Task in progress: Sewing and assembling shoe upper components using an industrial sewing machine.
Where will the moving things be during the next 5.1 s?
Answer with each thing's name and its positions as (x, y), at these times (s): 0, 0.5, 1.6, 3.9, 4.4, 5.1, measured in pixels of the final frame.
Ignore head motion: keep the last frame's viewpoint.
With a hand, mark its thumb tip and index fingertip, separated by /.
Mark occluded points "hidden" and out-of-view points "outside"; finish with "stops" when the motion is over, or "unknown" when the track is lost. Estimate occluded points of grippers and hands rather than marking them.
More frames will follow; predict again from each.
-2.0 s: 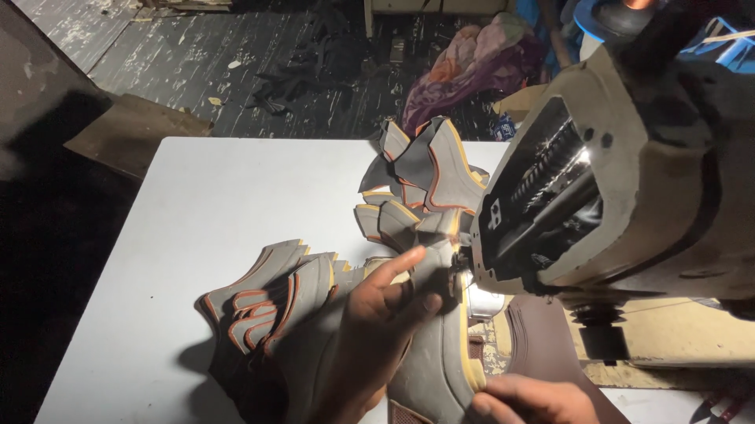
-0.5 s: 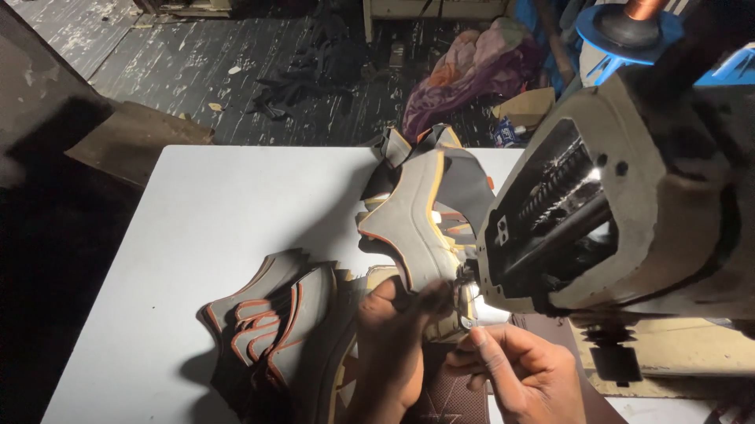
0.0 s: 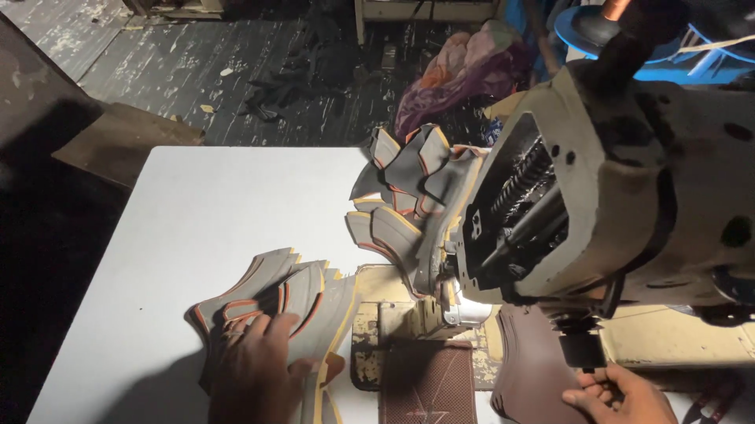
grey shoe panel with orange and yellow trim: (316, 347) (322, 342) (397, 369) (411, 350) (410, 290) (406, 227)
brown lining piece: (537, 367) (518, 375) hidden hidden hidden hidden
left hand: (320, 362)/(295, 324) (328, 374)/(308, 351) (389, 370)/(395, 368) (417, 312)/(420, 285) (412, 322)/(410, 290) (423, 311)/(424, 295)
right hand: (570, 394)/(590, 383) (555, 390)/(558, 371) (444, 409)/(444, 375) unknown

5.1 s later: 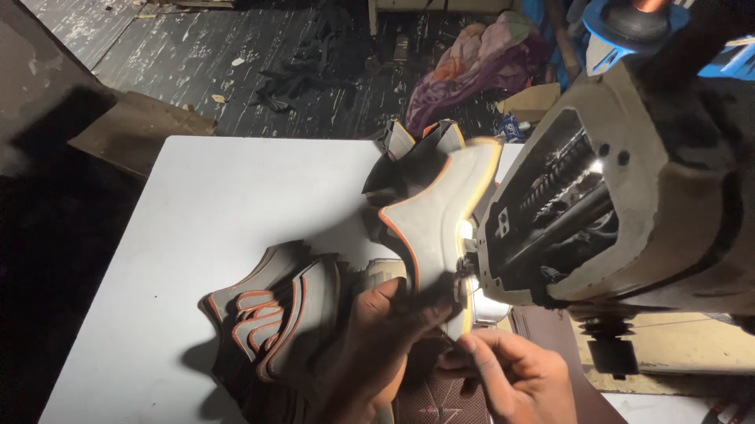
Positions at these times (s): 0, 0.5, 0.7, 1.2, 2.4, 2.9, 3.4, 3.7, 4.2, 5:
grey shoe panel with orange and yellow trim: (434, 224) (402, 221) (426, 241) stops
grey shoe panel with orange and yellow trim: (359, 314) (359, 314) (364, 341) (381, 368) (437, 392) (443, 384) (437, 364) (437, 326) (436, 274) (428, 242)
brown lining piece: (552, 342) (552, 342) (553, 370) (526, 384) hidden hidden hidden hidden hidden hidden
left hand: (446, 311)/(448, 295) (414, 287)/(402, 281) (371, 358)/(343, 320) (371, 361)/(358, 354) (430, 354)/(424, 335) (448, 324)/(450, 311) (441, 320)/(438, 279) (431, 363)/(427, 329) (430, 331)/(423, 327) (434, 269)/(434, 261)
right hand: (472, 346)/(460, 339) (537, 357)/(543, 346) (579, 398)/(605, 383) (552, 392)/(558, 378) unknown

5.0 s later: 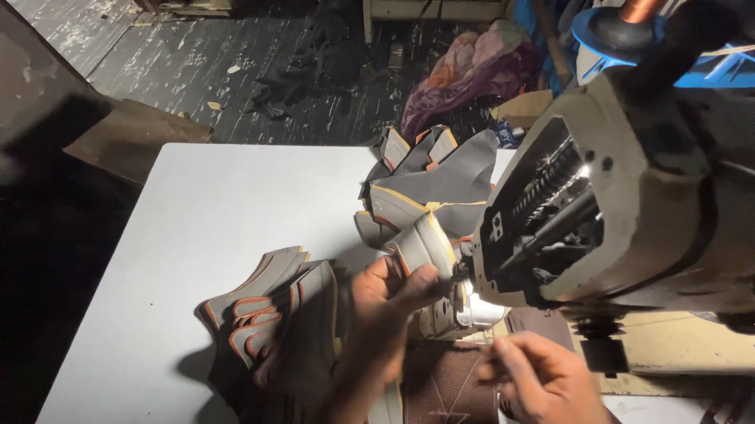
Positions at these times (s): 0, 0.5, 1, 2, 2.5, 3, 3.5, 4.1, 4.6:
grey shoe panel with orange and yellow trim: (422, 247) (446, 281) (446, 281) (446, 281) (446, 281) (446, 281) hidden hidden hidden
grey shoe panel with orange and yellow trim: hidden (390, 341) (431, 374) (439, 396) (431, 391) (437, 355) (431, 299) (431, 243) (404, 212)
brown lining piece: (543, 330) (557, 384) hidden hidden hidden hidden hidden hidden hidden
left hand: (430, 274)/(430, 266) (390, 367)/(377, 339) (419, 401)/(424, 379) (446, 367)/(446, 331) (446, 336)/(445, 313) (432, 356)/(435, 312) (428, 345)/(422, 318) (432, 346)/(429, 329) (435, 279)/(429, 246)
right hand: (504, 350)/(495, 353) (589, 393)/(607, 390) (485, 410)/(465, 388) unknown

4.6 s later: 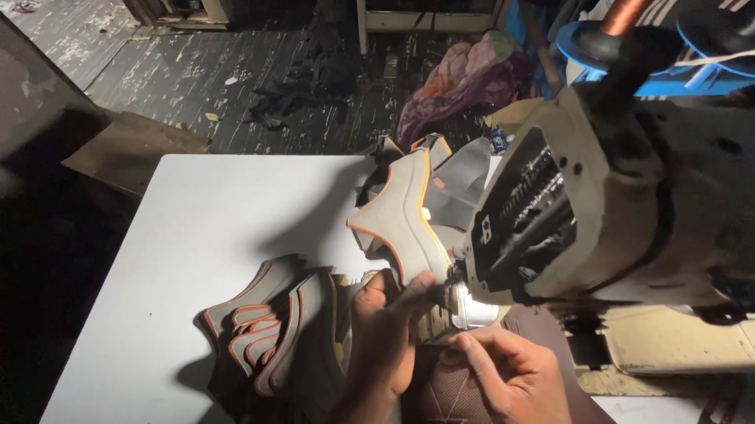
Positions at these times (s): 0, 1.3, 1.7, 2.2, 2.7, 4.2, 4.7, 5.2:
grey shoe panel with orange and yellow trim: (399, 218) (425, 218) stops
grey shoe panel with orange and yellow trim: (309, 342) (309, 342) (309, 342) (321, 358) (409, 373) (434, 401) (429, 399) (428, 371)
brown lining piece: (543, 332) (543, 332) (543, 332) (566, 394) (486, 370) hidden hidden hidden
left hand: (427, 278)/(422, 248) (294, 333)/(296, 327) (315, 402)/(296, 365) (313, 361)/(297, 344) (380, 381)/(383, 350) (431, 366)/(425, 340) (432, 345)/(436, 324) (427, 312)/(422, 276)
right hand: (467, 345)/(456, 342) outside outside/(694, 423) (597, 390)/(603, 384) (492, 391)/(486, 370) unknown

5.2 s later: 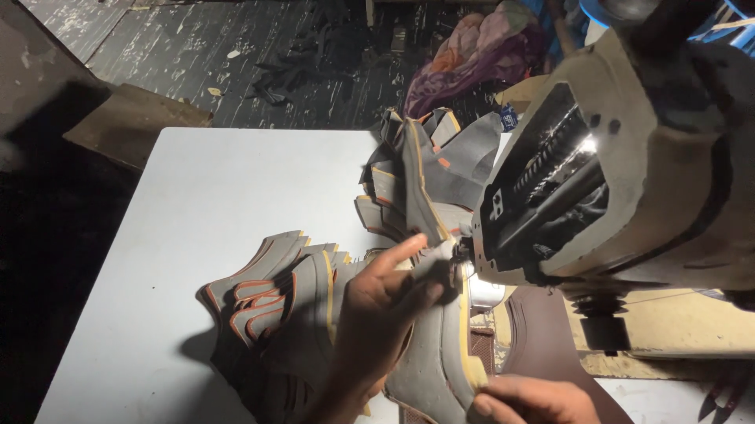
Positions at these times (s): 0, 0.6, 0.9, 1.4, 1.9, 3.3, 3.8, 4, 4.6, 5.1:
grey shoe panel with orange and yellow trim: (434, 353) (430, 277) (433, 246) (423, 223) (441, 259) (441, 259) (441, 259) (441, 259) hidden hidden
grey shoe panel with orange and yellow trim: (304, 324) (304, 324) (304, 324) (304, 324) (319, 324) (433, 409) (433, 405) (432, 391) (434, 332) (426, 273)
left hand: (436, 293)/(431, 255) (428, 303)/(430, 276) (431, 326)/(418, 324) (443, 264)/(444, 256) (341, 354)/(317, 332) (431, 371)/(430, 351) (444, 344)/(438, 321) (440, 326)/(442, 305) (426, 367)/(422, 339) (418, 315)/(416, 300)

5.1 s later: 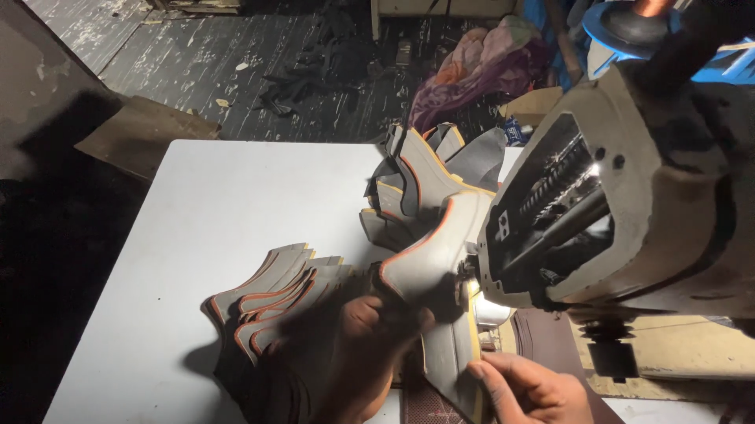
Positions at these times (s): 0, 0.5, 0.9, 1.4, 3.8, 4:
grey shoe panel with orange and yellow trim: (434, 277) (424, 227) (400, 219) (407, 257) stops
grey shoe panel with orange and yellow trim: (313, 344) (313, 344) (313, 344) (324, 354) (432, 377) (437, 344)
brown lining piece: (550, 347) (550, 347) (550, 347) (568, 413) hidden hidden
left hand: (425, 319)/(422, 305) (442, 307)/(445, 293) (432, 273)/(439, 265) (329, 369)/(310, 339) (436, 320)/(434, 283) (433, 362)/(438, 335)
right hand: (480, 369)/(475, 357) (473, 350)/(459, 348) (558, 386)/(583, 361) (600, 390)/(604, 378) (479, 411)/(476, 395) (486, 388)/(486, 376)

